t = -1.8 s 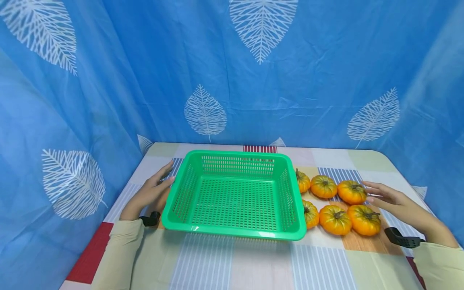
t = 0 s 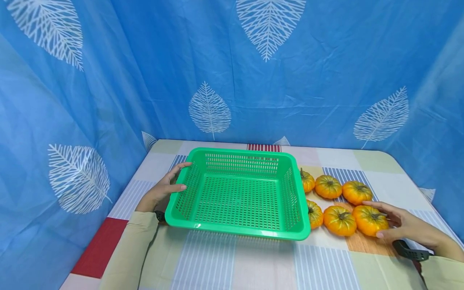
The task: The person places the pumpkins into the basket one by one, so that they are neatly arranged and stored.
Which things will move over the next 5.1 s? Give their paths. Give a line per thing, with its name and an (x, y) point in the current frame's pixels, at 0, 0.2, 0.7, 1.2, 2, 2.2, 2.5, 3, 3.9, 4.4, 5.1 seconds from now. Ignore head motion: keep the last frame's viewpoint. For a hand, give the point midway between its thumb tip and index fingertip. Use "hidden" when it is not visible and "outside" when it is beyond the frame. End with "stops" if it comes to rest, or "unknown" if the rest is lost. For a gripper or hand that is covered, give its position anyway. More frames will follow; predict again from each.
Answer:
small orange pumpkin: (370, 221) (372, 220) (378, 214) (380, 205) (351, 190) (343, 187) (332, 185) (309, 178) (270, 172) (250, 171) (232, 173)
right hand: (371, 217) (372, 217) (380, 213) (380, 204) (352, 186) (345, 185) (333, 182) (310, 175) (270, 169) (249, 169) (233, 170)

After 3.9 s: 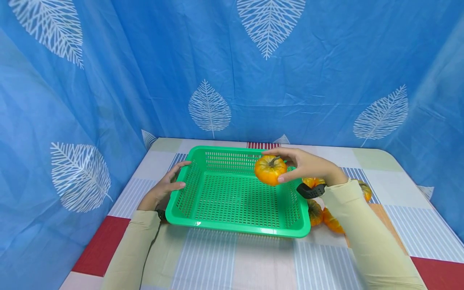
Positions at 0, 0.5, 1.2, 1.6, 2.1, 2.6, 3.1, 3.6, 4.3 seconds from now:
small orange pumpkin: (270, 170) (250, 169) (232, 171) (227, 170) (220, 172) (219, 179) (214, 178) stops
right hand: (271, 167) (250, 167) (233, 168) (227, 167) (220, 170) (218, 176) (215, 176) (212, 173) (216, 171)

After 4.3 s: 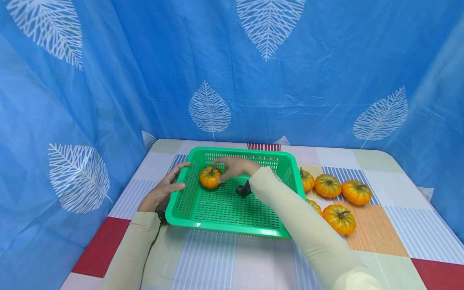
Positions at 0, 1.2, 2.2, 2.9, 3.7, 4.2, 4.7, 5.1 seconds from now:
right hand: (215, 172) (233, 155) (271, 162) (304, 175) (323, 190) (332, 194) (335, 201) (338, 208)

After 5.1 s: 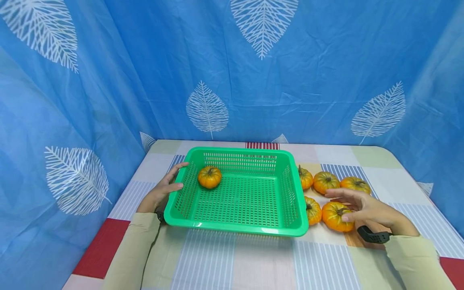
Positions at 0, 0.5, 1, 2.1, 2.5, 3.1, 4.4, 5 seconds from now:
small orange pumpkin: (338, 217) (338, 217) (338, 217) (341, 208) (341, 200) (331, 188) (296, 176) (281, 172)
right hand: (336, 205) (337, 213) (337, 215) (338, 205) (339, 197) (329, 187) (295, 174) (280, 169)

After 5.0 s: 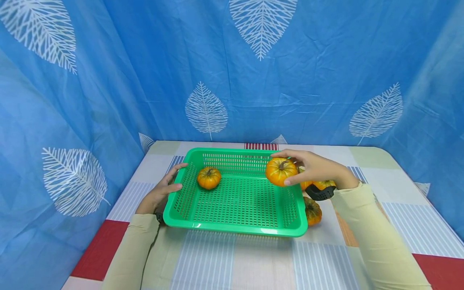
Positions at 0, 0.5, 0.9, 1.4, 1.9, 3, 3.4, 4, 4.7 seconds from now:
small orange pumpkin: (281, 172) (267, 169) (257, 168) (245, 169) (238, 168) (232, 176) stops
right hand: (279, 170) (266, 167) (255, 168) (244, 168) (237, 167) (231, 175) (232, 179) (231, 177) (234, 175)

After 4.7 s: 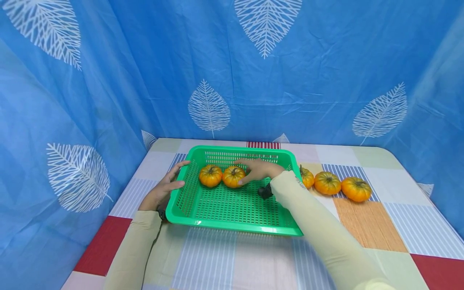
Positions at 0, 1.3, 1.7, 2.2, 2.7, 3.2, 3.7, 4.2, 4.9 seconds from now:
right hand: (237, 173) (254, 162) (265, 163) (281, 163) (297, 170) (311, 181) (316, 194) (313, 202) (312, 207)

